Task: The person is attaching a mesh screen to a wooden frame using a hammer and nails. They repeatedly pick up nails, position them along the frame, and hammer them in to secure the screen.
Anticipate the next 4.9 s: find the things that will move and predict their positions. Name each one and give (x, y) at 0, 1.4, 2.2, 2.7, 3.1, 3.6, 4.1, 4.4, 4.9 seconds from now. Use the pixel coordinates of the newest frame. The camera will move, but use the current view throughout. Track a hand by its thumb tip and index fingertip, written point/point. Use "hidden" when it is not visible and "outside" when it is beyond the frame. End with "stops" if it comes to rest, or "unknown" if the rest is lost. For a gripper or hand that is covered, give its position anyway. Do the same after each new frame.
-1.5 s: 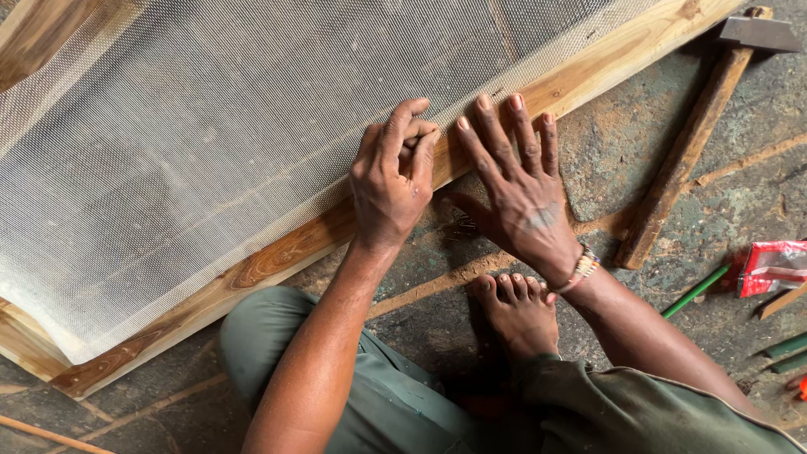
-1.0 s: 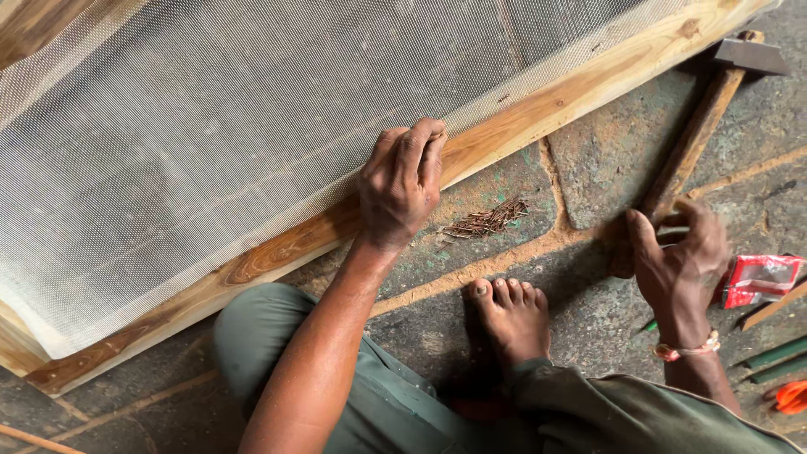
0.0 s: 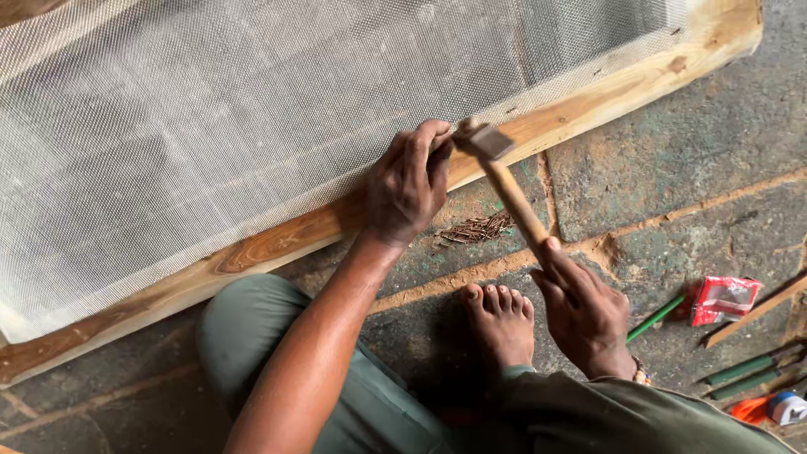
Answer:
wooden-handled hammer: (516, 202) (518, 206) (534, 201) (540, 197) (502, 216) (508, 213) (596, 202) (609, 203) (614, 203)
left hand: (449, 142)/(441, 122) (434, 148)/(429, 115) (419, 145)/(413, 113) (417, 145)/(410, 113) (415, 139)/(409, 108) (414, 140)/(413, 109) (423, 149)/(429, 128) (447, 193)/(466, 161) (447, 195)/(459, 170)
right hand: (540, 274)/(550, 247) (539, 276)/(547, 250) (533, 276)/(550, 247) (531, 273)/(549, 246) (522, 274)/(531, 247) (539, 269)/(544, 245) (575, 285)/(613, 249) (584, 280)/(621, 245) (580, 274)/(614, 240)

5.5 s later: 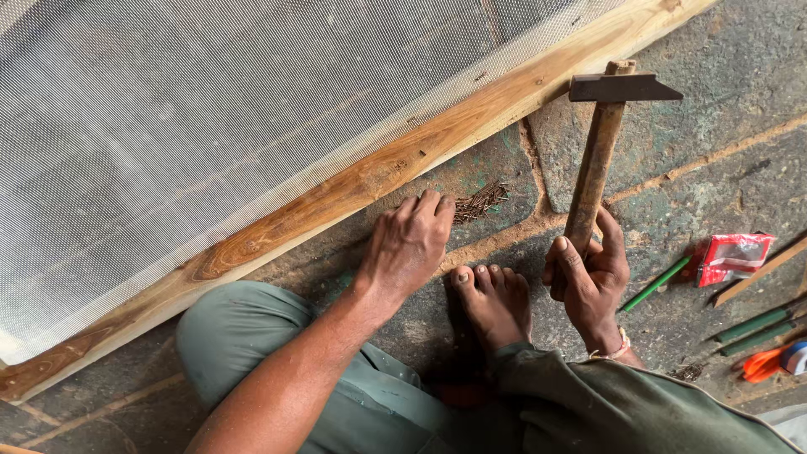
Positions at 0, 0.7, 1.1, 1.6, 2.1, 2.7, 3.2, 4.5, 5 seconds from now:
wooden-handled hammer: (591, 170) (592, 172) (591, 171) (593, 173) (603, 172) (521, 194) (506, 179) (539, 181) (537, 177)
small metal nail: hidden (442, 201) (441, 201) (449, 206) (413, 121) stops
left hand: (431, 214)/(442, 203) (427, 218)/(430, 211) (430, 221)/(430, 214) (444, 212)/(453, 200) (412, 127)/(412, 98) (408, 123)/(397, 85) (402, 127)/(376, 84) (393, 152)/(386, 110) (385, 150)/(375, 108)
right hand: (563, 243)/(593, 203) (564, 244)/(594, 204) (564, 243)/(591, 202) (566, 245)/(594, 204) (575, 249)/(608, 206) (540, 259)/(566, 229) (534, 247)/(549, 215) (540, 249)/(567, 225) (537, 251)/(564, 214)

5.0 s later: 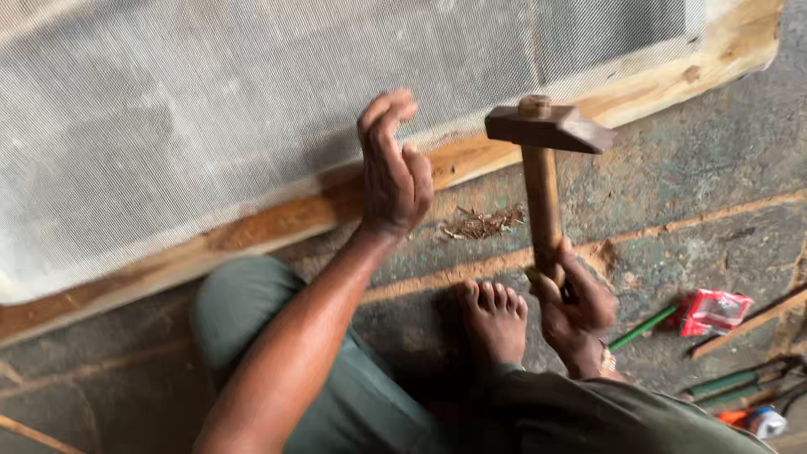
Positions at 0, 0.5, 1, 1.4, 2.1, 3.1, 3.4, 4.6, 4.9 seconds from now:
wooden-handled hammer: (542, 199) (544, 199) (526, 186) (575, 205) (625, 205) (629, 197) (631, 200) (601, 292) (592, 305)
left hand: (407, 157)/(405, 116) (406, 144)/(404, 108) (402, 154)/(402, 105) (417, 154)/(418, 118) (466, 220)/(483, 198) (483, 223)/(493, 213) (490, 224)/(501, 222) (450, 255)/(466, 257) (355, 228)/(368, 225)
right hand: (536, 269)/(565, 236) (544, 255)/(569, 235) (548, 251)/(556, 231) (565, 274)/(602, 242) (583, 262)/(610, 242) (585, 255)/(618, 234) (586, 253)/(618, 237) (544, 320)/(559, 315) (539, 325)/(556, 323)

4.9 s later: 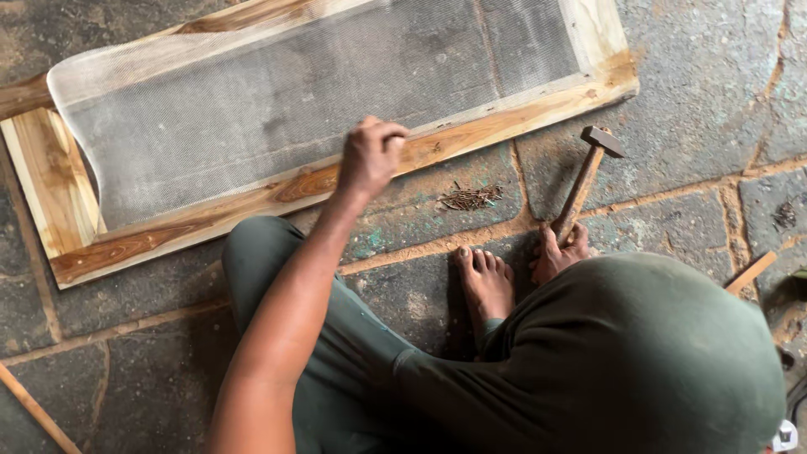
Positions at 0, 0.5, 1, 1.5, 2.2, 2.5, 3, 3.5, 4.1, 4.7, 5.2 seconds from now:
wooden-handled hammer: (579, 193) (575, 145) (587, 128) (572, 100) (452, 128) (452, 131) (450, 126) (449, 126) (450, 129) (449, 127) (453, 138)
small metal nail: (407, 136) (386, 101) (385, 89) (386, 79) (385, 82) (386, 81) (384, 79) (386, 81) (387, 82) (388, 82) (391, 91)
left hand: (395, 140)/(404, 139) (377, 103)/(386, 96) (384, 100)/(383, 83) (383, 90)/(382, 74) (378, 94)/(381, 78) (378, 94)/(380, 84) (382, 93)/(378, 82) (384, 96)/(380, 85) (384, 96)/(382, 85) (386, 95)/(381, 86) (393, 106)/(385, 91)
right hand: (546, 226)/(559, 226) (543, 182)/(554, 183) (564, 169)/(566, 171) (547, 158)/(565, 141) (481, 170)/(484, 128) (482, 174)/(485, 132) (481, 169)/(484, 129) (480, 168)/(483, 127) (480, 170)/(483, 131) (480, 170)/(483, 129) (489, 178)/(481, 152)

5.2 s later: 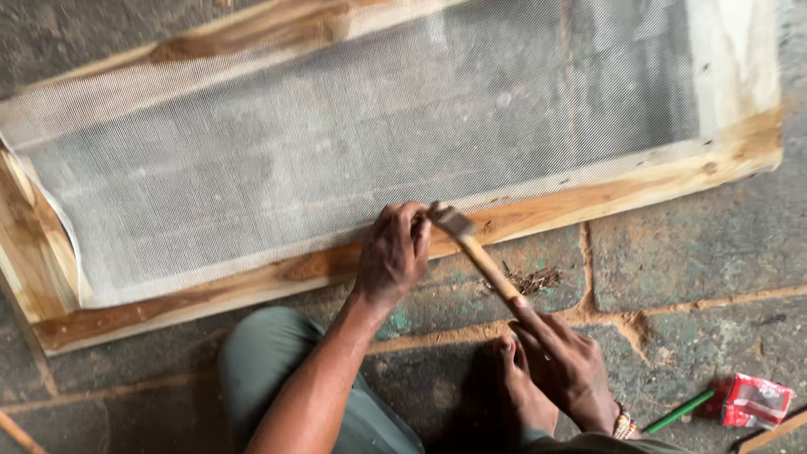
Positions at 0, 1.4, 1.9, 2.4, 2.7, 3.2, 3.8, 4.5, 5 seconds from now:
wooden-handled hammer: (490, 271) (495, 271) (519, 265) (524, 250) (525, 258) (500, 250) (526, 262) (501, 266) (544, 334)
left hand: (427, 224)/(421, 212) (483, 48)/outside (421, 245)/(425, 213) (438, 247)/(418, 216) (434, 254)/(419, 218) (434, 253)/(415, 220) (381, 219)/(376, 208) (380, 212)/(375, 204) (219, 364)/(211, 353)
right hand: (519, 338)/(518, 310) (514, 337)/(519, 308) (546, 333)/(542, 319) (554, 319)/(546, 311) (549, 318)/(540, 309) (530, 318)/(531, 293) (531, 319)/(545, 294) (530, 324)/(524, 310) (553, 392)/(562, 379)

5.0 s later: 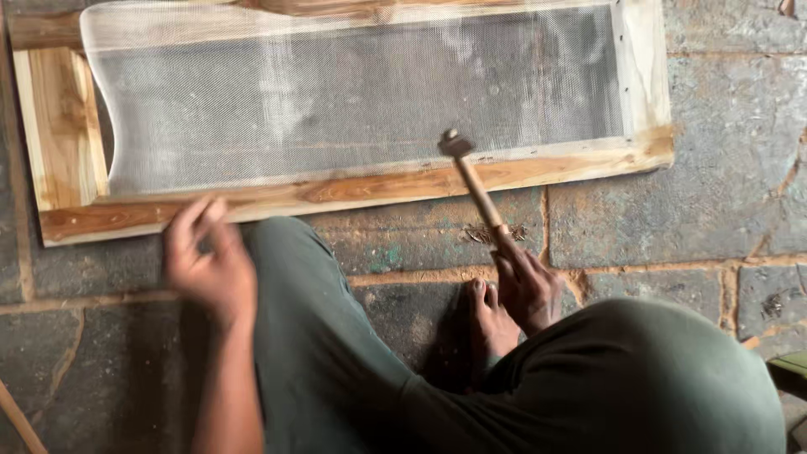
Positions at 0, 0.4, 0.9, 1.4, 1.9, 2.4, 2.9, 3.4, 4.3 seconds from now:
wooden-handled hammer: (482, 199) (479, 240) (645, 260) outside outside outside (701, 357) (658, 183) (556, 91)
left hand: (219, 214)/(210, 207) (244, 395)/(222, 398) (267, 380)/(238, 375) outside outside outside outside (354, 174)/(352, 164) (428, 165)/(422, 167)
right hand: (495, 251)/(499, 231) (492, 290)/(499, 266) (671, 358)/(695, 313) outside outside outside (598, 301)/(592, 302) (629, 190)/(658, 185) (547, 76)/(559, 83)

